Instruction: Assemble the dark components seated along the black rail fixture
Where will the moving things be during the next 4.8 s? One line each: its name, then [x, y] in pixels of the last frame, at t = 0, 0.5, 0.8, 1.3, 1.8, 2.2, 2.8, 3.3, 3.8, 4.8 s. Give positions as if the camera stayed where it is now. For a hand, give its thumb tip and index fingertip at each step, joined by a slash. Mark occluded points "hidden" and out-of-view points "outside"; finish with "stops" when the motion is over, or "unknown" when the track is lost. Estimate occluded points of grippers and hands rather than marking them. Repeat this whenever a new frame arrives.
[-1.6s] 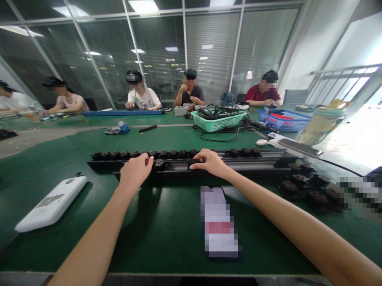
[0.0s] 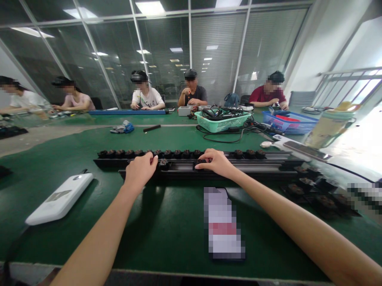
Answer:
small black socket module: [199, 164] [201, 164] [201, 164] [202, 164] [203, 164] [204, 164] [204, 164] stops
right hand: [195, 167]/[199, 164] [197, 167]/[201, 165] [197, 167]/[202, 165] [197, 167]/[203, 166] [198, 167]/[203, 165] [199, 167]/[204, 166] [200, 167]/[206, 165] [201, 167]/[207, 166] [202, 167]/[208, 165] [204, 168]/[209, 163]

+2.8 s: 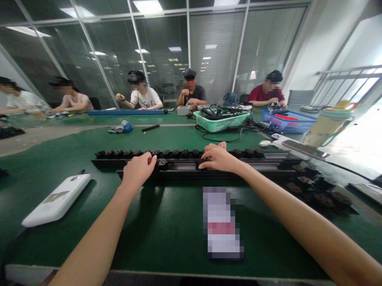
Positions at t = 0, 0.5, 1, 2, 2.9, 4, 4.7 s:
small black socket module: [202, 164] [203, 163] [204, 164] [205, 164] [207, 164] [209, 164] [211, 164]
right hand: [198, 166]/[204, 165] [199, 166]/[205, 165] [200, 166]/[206, 164] [203, 167]/[208, 162] [204, 168]/[209, 163] [207, 167]/[211, 163] [209, 167]/[213, 163]

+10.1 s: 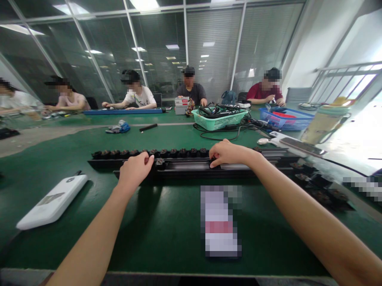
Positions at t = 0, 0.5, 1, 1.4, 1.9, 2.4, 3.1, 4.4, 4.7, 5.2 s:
small black socket module: [215, 162] [216, 162] [217, 162] [218, 162] [218, 162] [218, 162] [219, 162] [223, 162] stops
right hand: [211, 167]/[213, 162] [212, 167]/[213, 163] [214, 167]/[215, 163] [212, 168]/[214, 161] [215, 167]/[214, 161] [216, 167]/[215, 161] [218, 167]/[216, 160] [221, 167]/[219, 162] stops

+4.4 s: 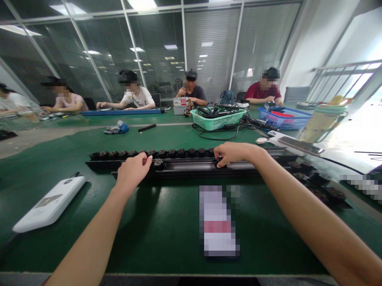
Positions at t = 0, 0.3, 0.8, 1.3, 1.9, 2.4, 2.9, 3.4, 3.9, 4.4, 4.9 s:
small black socket module: [221, 162] [222, 162] [223, 162] [224, 162] [225, 162] [226, 162] [227, 162] stops
right hand: [220, 167]/[218, 161] [221, 167]/[218, 161] [222, 167]/[220, 161] [223, 167]/[220, 162] [224, 168]/[221, 162] [225, 167]/[222, 162] [226, 168]/[222, 161] [228, 167]/[225, 163] [228, 168]/[225, 162] [229, 167]/[227, 164] [230, 167]/[228, 164]

